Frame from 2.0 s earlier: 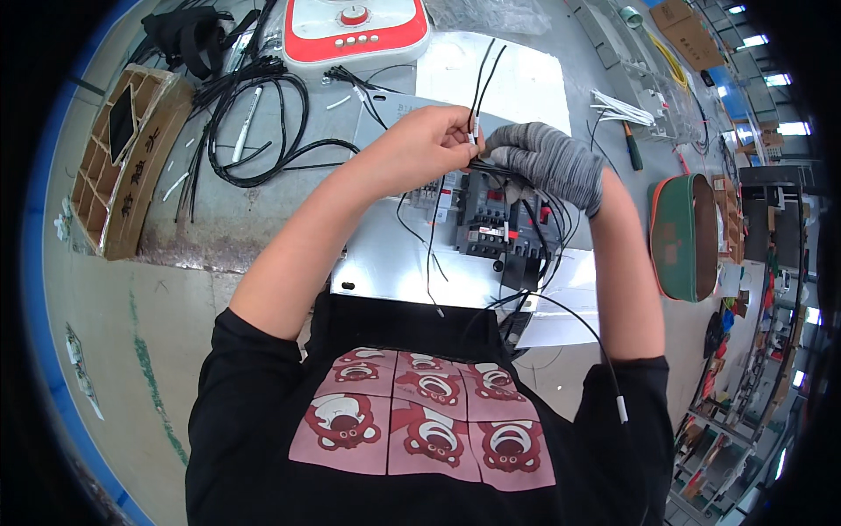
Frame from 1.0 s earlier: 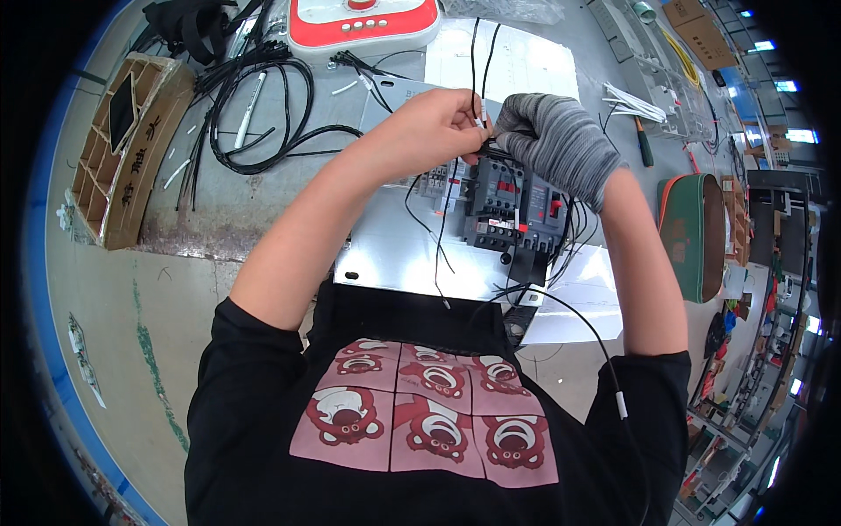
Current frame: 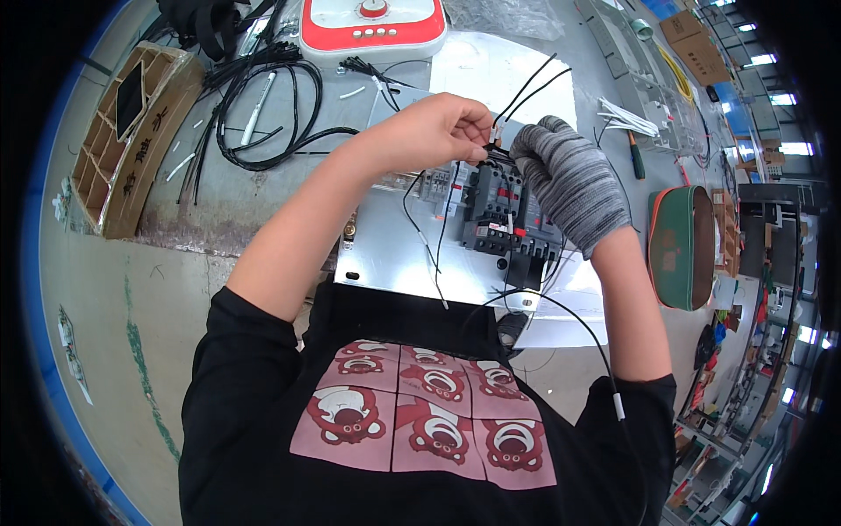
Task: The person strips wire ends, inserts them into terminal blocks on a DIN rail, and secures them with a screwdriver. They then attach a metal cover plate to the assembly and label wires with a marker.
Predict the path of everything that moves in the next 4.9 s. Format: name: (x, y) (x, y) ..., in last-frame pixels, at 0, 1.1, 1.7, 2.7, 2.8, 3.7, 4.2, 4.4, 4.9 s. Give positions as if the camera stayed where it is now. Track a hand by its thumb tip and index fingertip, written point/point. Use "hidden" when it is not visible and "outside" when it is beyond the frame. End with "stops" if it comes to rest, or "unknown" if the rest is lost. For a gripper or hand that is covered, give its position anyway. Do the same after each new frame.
black wire harness: (494, 153) (492, 147) (492, 138) (494, 149) (492, 148) (472, 149) (473, 153) (468, 149) (455, 167)
left hand: (482, 156)/(483, 146) (483, 149)/(484, 143) (488, 141)/(487, 134) (484, 153)/(485, 145) (484, 158)/(485, 145) (472, 163)/(468, 141) (468, 161)/(467, 152) (459, 154)/(460, 142) (466, 187)/(467, 193)
right hand: (526, 158)/(524, 146) (504, 160)/(506, 141) (515, 165)/(519, 145) (520, 130)/(515, 115) (512, 133)/(510, 119) (482, 162)/(485, 165) (486, 160)/(486, 160) (483, 159)/(487, 159) (473, 177)/(469, 182)

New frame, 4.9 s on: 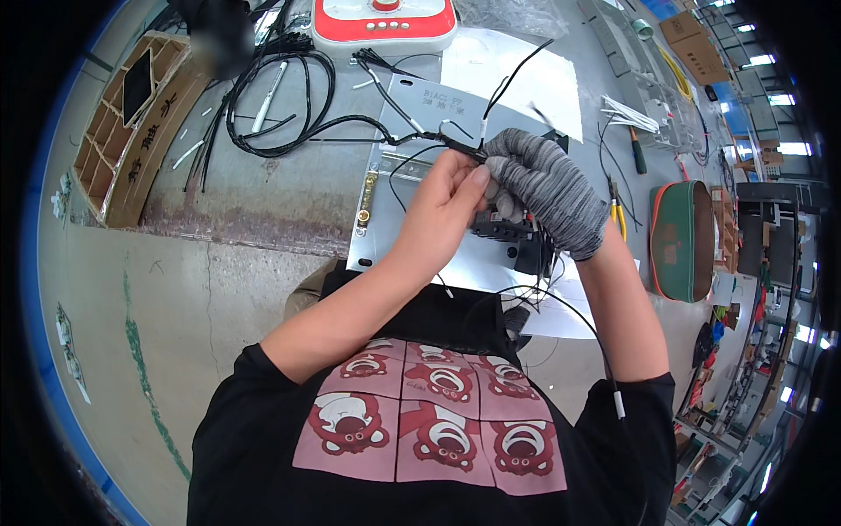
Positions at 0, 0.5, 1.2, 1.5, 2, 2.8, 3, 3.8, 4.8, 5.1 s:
black wire harness: (473, 154) (478, 157) (490, 159) (492, 161) (502, 157) (503, 150) (502, 145) (497, 146) (493, 150) (494, 157)
left hand: (483, 173)/(483, 180) (490, 190)/(488, 203) (469, 145)/(471, 148) (471, 154)/(476, 151) (484, 159)/(489, 148) (492, 158)/(493, 142) (489, 152)/(494, 140) (503, 135)/(492, 137) (487, 153)/(476, 141) (508, 184)/(485, 169)
right hand: (491, 164)/(486, 169) (492, 167)/(491, 162) (512, 160)/(510, 160) (509, 164)/(513, 164) (519, 164)/(518, 154) (510, 161)/(513, 148) (515, 149)/(518, 144) (515, 149)/(517, 144) (507, 155)/(503, 165) (508, 162)/(501, 165)

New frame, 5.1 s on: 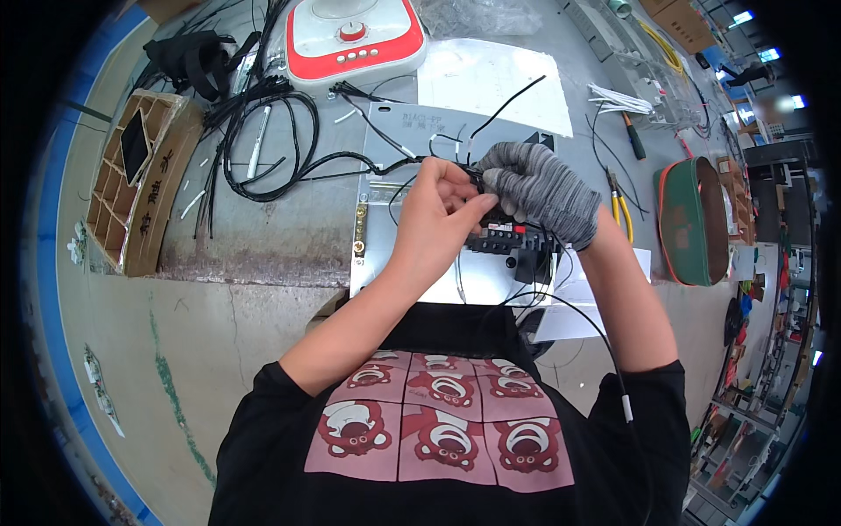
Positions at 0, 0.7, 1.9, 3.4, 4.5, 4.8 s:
black wire harness: (472, 174) (469, 178) (462, 185) (454, 178) (459, 185) (450, 183)
left hand: (489, 198)/(465, 186) (465, 180)/(469, 188) (456, 182)/(462, 187) (455, 187)/(467, 172) stops
right hand: (486, 177)/(481, 180) (488, 186)/(485, 184) (489, 184)/(488, 172) (488, 179)/(491, 163) (480, 198)/(492, 190) (480, 198)/(489, 190)

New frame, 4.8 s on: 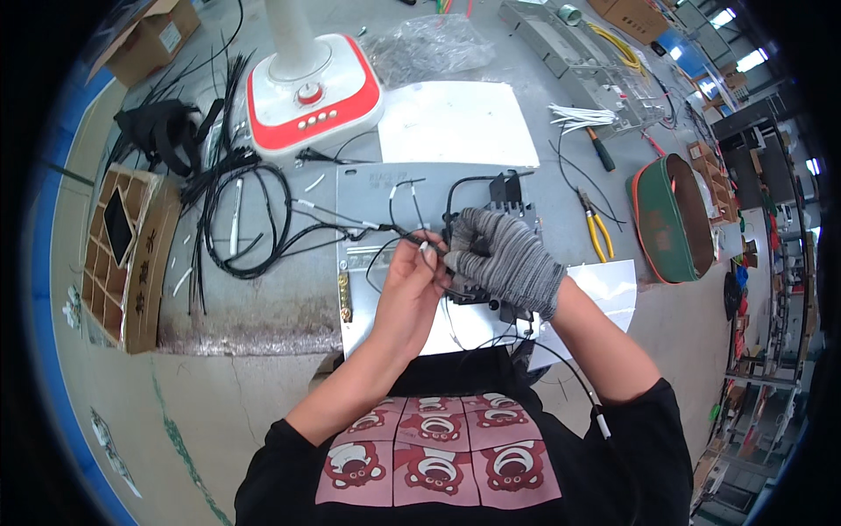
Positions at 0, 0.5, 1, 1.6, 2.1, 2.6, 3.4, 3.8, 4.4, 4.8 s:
black wire harness: (423, 243) (417, 244) (415, 246) (412, 245) (425, 256) (432, 253) (455, 240) (435, 241) (438, 249) (441, 254)
white marker pen: (236, 210) (236, 210) (236, 210) (236, 210) (236, 210) (236, 210) (236, 210) (236, 210) (224, 203) (213, 197)
white marker cap: (233, 245) (233, 245) (233, 245) (233, 245) (233, 245) (233, 245) hidden hidden hidden (178, 210)
left hand: (432, 250)/(433, 239) (425, 256)/(427, 245) (427, 262)/(429, 250) (426, 261)/(432, 245) (431, 257)/(432, 256) (439, 250)/(441, 255) (467, 255)/(467, 256) (451, 250)/(450, 257) (444, 291)/(449, 267) (451, 260)/(440, 256)
right hand: (453, 255)/(462, 244) (443, 255)/(436, 238) (424, 239)/(425, 240) (424, 240)/(429, 233) (558, 236)/(546, 228) (614, 193)/(614, 191) (442, 113)/(433, 106) (564, 153)/(561, 148) (241, 235)/(237, 223) (262, 196)/(253, 187)

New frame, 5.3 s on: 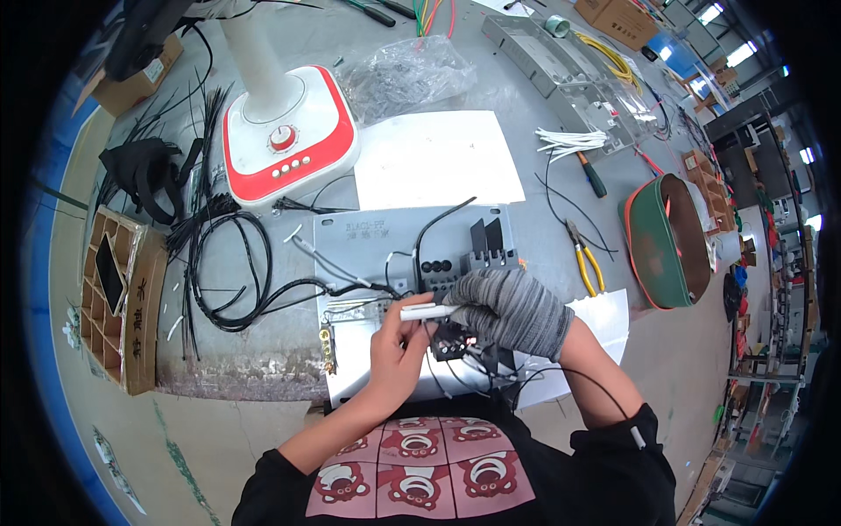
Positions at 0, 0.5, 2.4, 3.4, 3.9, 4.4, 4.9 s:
white marker pen: (444, 310) (459, 326) (475, 286) (562, 188) (489, 147) (488, 155) (488, 155)
white marker cap: (413, 313) (428, 332) (429, 322) (436, 326) (434, 352) (434, 363) (435, 365)
left hand: (424, 326)/(426, 301) (433, 345)/(433, 324) (430, 334)/(434, 336) (428, 337)/(431, 344) (429, 357)/(430, 356) (433, 368)/(432, 363) (435, 371)/(433, 366)
right hand: (461, 316)/(455, 300) (475, 326)/(459, 310) (463, 301)/(452, 288) (564, 183)/(543, 186) (466, 144)/(471, 151) (461, 155)/(469, 160) (461, 157)/(469, 160)

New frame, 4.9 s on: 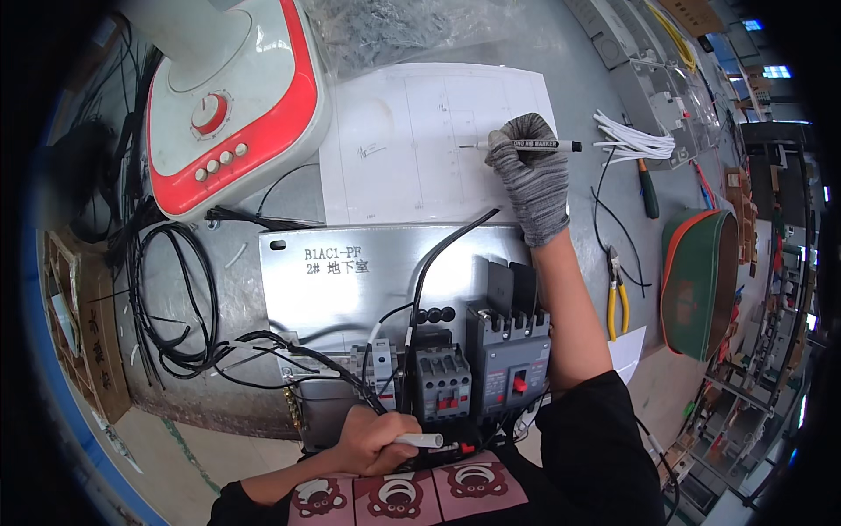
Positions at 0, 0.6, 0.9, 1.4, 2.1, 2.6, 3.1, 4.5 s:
black wire harness: (371, 398) (373, 399) (373, 402) (368, 409) (374, 411) (374, 411) (374, 411) outside
white marker pen: (530, 145) (541, 143) (592, 238) (588, 236) (586, 268) (585, 266) (584, 277) (660, 492)
white marker cap: (420, 439) (424, 442) (423, 448) (391, 444) (234, 240) (224, 230) (227, 216) hidden
metal mounting plate with breakers: (398, 350) (398, 350) (398, 350) (407, 342) (408, 341) (403, 339) (399, 348) (401, 472)
left hand: (419, 451)/(418, 436) (423, 456)/(418, 436) (421, 454)/(414, 441) (372, 437)/(394, 422) (228, 251)/(254, 263) (218, 239)/(240, 256) (216, 229)/(239, 232) unknown
right hand: (487, 138)/(499, 144) (508, 136)/(499, 131) (555, 218)/(544, 192) (565, 225)/(570, 205) (565, 249)/(562, 234) (569, 244)/(567, 232) (567, 255)/(565, 246) (646, 508)/(677, 450)

